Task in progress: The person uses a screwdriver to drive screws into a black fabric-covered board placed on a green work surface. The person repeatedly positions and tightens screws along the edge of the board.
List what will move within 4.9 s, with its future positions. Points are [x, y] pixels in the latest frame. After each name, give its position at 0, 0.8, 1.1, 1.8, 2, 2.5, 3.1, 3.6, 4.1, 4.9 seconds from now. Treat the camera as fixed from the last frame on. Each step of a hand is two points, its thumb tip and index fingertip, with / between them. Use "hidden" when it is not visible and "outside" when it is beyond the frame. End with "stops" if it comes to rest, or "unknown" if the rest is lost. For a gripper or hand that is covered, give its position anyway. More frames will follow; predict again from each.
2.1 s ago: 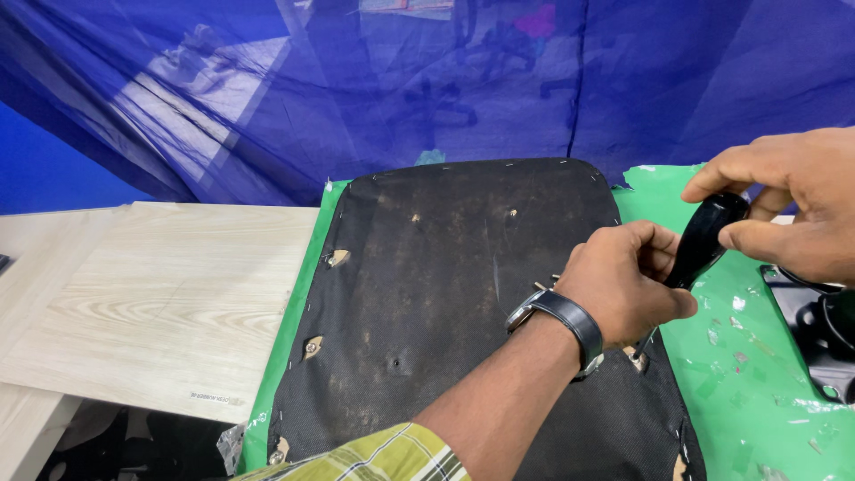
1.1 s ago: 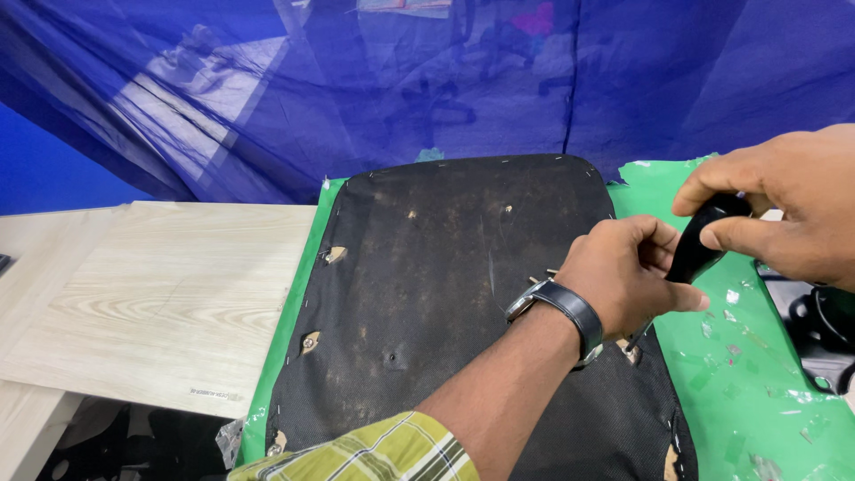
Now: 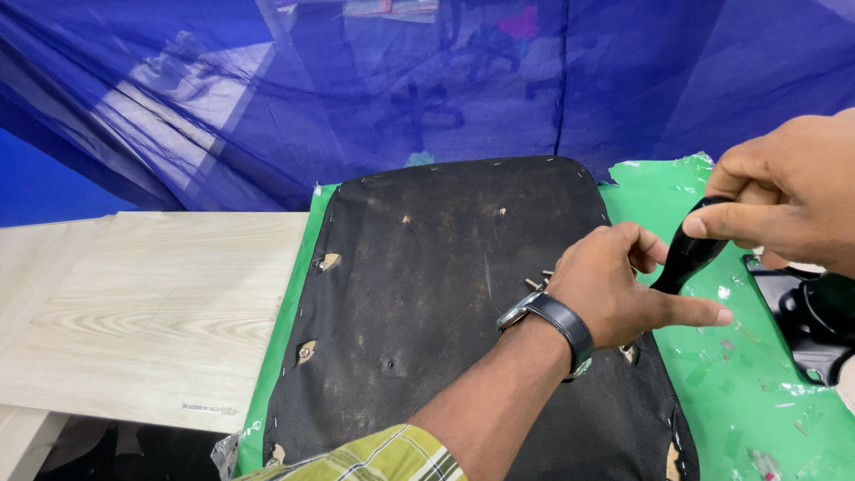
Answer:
black-handled screwdriver: [683, 263] [686, 265] [685, 257] [687, 263] [686, 272] [688, 263] [690, 276] [690, 277] [697, 283] [693, 274]
left hand: [716, 326]/[652, 277] [724, 321]/[659, 270] [688, 307]/[670, 264] [686, 314]/[678, 277] [654, 348]/[644, 307] [634, 356]/[619, 349] [629, 355]/[621, 348] [629, 358]/[617, 345] [629, 361]/[616, 347] [634, 355]/[618, 344]
right hand: [689, 230]/[719, 220] [691, 238]/[733, 223] [686, 252]/[670, 191] [680, 262]/[667, 206] [694, 249]/[720, 216] [710, 260]/[686, 222] [704, 256]/[725, 230] [712, 255]/[731, 229] [710, 257]/[725, 231] [711, 243]/[740, 233]

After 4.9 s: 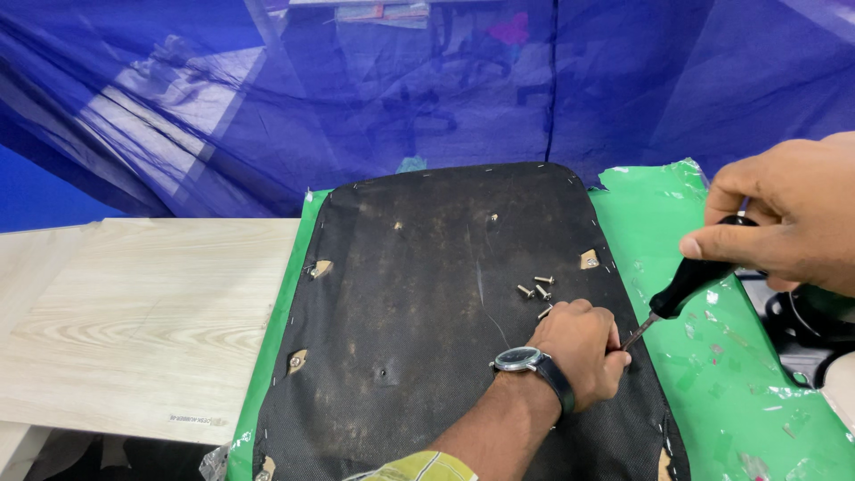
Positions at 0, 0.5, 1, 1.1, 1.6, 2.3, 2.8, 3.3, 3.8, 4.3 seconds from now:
right hand: [703, 253]/[731, 243] [698, 260]/[713, 235] [685, 254]/[717, 237] [686, 258]/[718, 242] [687, 272]/[713, 247] [700, 275]/[699, 240] [692, 267]/[685, 234] [682, 272]/[681, 235] [688, 274]/[684, 237] [696, 269]/[696, 228]

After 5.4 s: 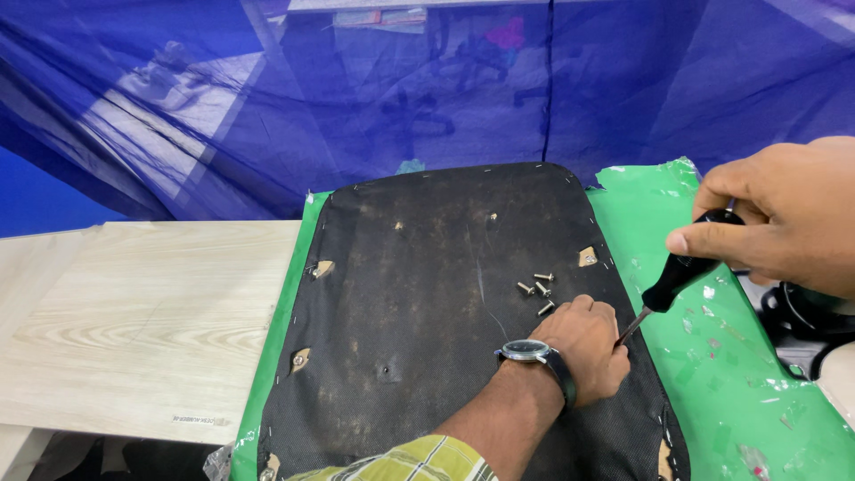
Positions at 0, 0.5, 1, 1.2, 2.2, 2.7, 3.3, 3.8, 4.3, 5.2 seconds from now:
black-handled screwdriver: [676, 275] [681, 277] [681, 275] [691, 277] [674, 272] [675, 273] [683, 266] [688, 271] [684, 266] [688, 263]
right hand: [680, 253]/[712, 237] [689, 256]/[717, 243] [703, 251]/[721, 236] [695, 271]/[691, 231] [694, 264]/[691, 232] [687, 251]/[715, 231] [677, 269]/[672, 227] [704, 263]/[694, 229] [710, 259]/[693, 225] [700, 264]/[684, 224]

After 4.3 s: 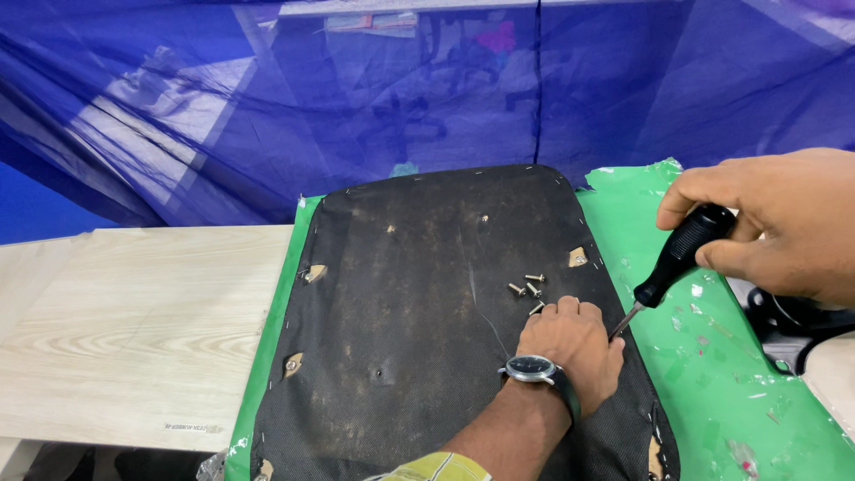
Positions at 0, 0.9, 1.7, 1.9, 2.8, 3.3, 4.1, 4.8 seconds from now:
black-handled screwdriver: [669, 267] [673, 264] [654, 276] [649, 259] [663, 276] [660, 276] [650, 263] [655, 277]
left hand: [623, 344]/[585, 326] [623, 348]/[586, 330] [612, 358]/[585, 335] stops
right hand: [694, 260]/[677, 228] [685, 266]/[668, 227] [658, 259]/[681, 236] [667, 256]/[646, 221] [671, 269]/[667, 243] [675, 269]/[680, 242] [644, 264]/[620, 226] [647, 250]/[684, 243]

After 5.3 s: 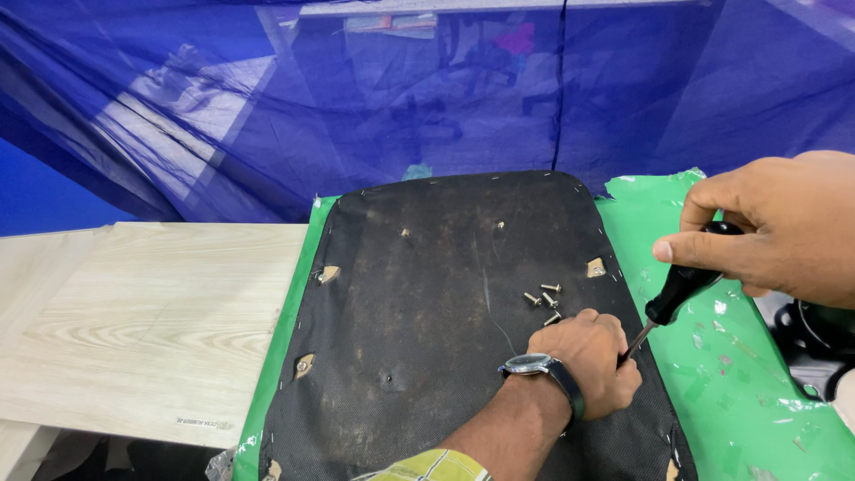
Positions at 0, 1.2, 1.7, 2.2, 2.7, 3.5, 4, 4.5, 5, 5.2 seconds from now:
right hand: [680, 265]/[712, 255] [677, 274]/[665, 239] [683, 273]/[675, 233] [711, 276]/[688, 250] [702, 269]/[704, 245] [708, 279]/[697, 250] [700, 285]/[693, 251] [684, 300]/[670, 256] [702, 288]/[678, 246] [679, 268]/[716, 261]

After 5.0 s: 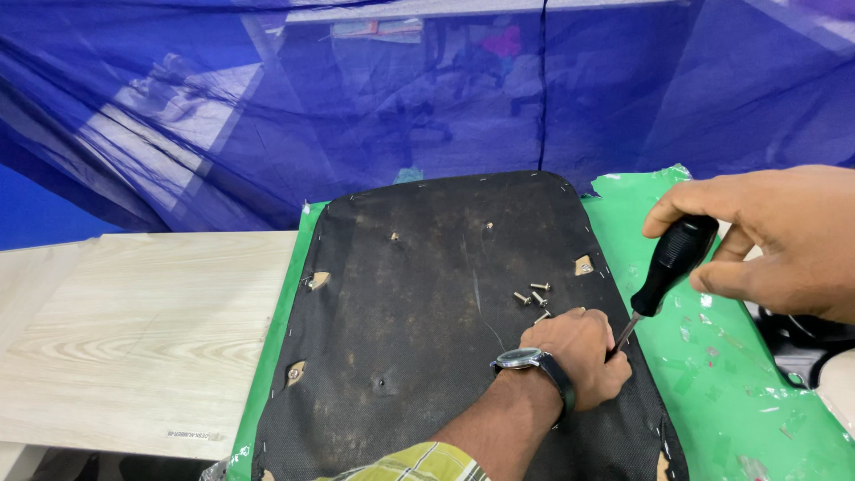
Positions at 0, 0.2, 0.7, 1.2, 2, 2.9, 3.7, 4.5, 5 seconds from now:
left hand: [623, 366]/[599, 350] [624, 374]/[599, 355] [623, 369]/[605, 351] [623, 371]/[604, 355] [630, 367]/[604, 359] [624, 362]/[607, 351] [630, 364]/[614, 361] [642, 355]/[621, 334] [633, 340]/[636, 326]
right hand: [687, 279]/[663, 239] [664, 260]/[700, 253] [661, 255]/[721, 256] [681, 263]/[699, 250] [661, 240]/[738, 263] [682, 265]/[667, 239] [669, 245]/[706, 255] [661, 246]/[709, 267] [685, 266]/[670, 233]

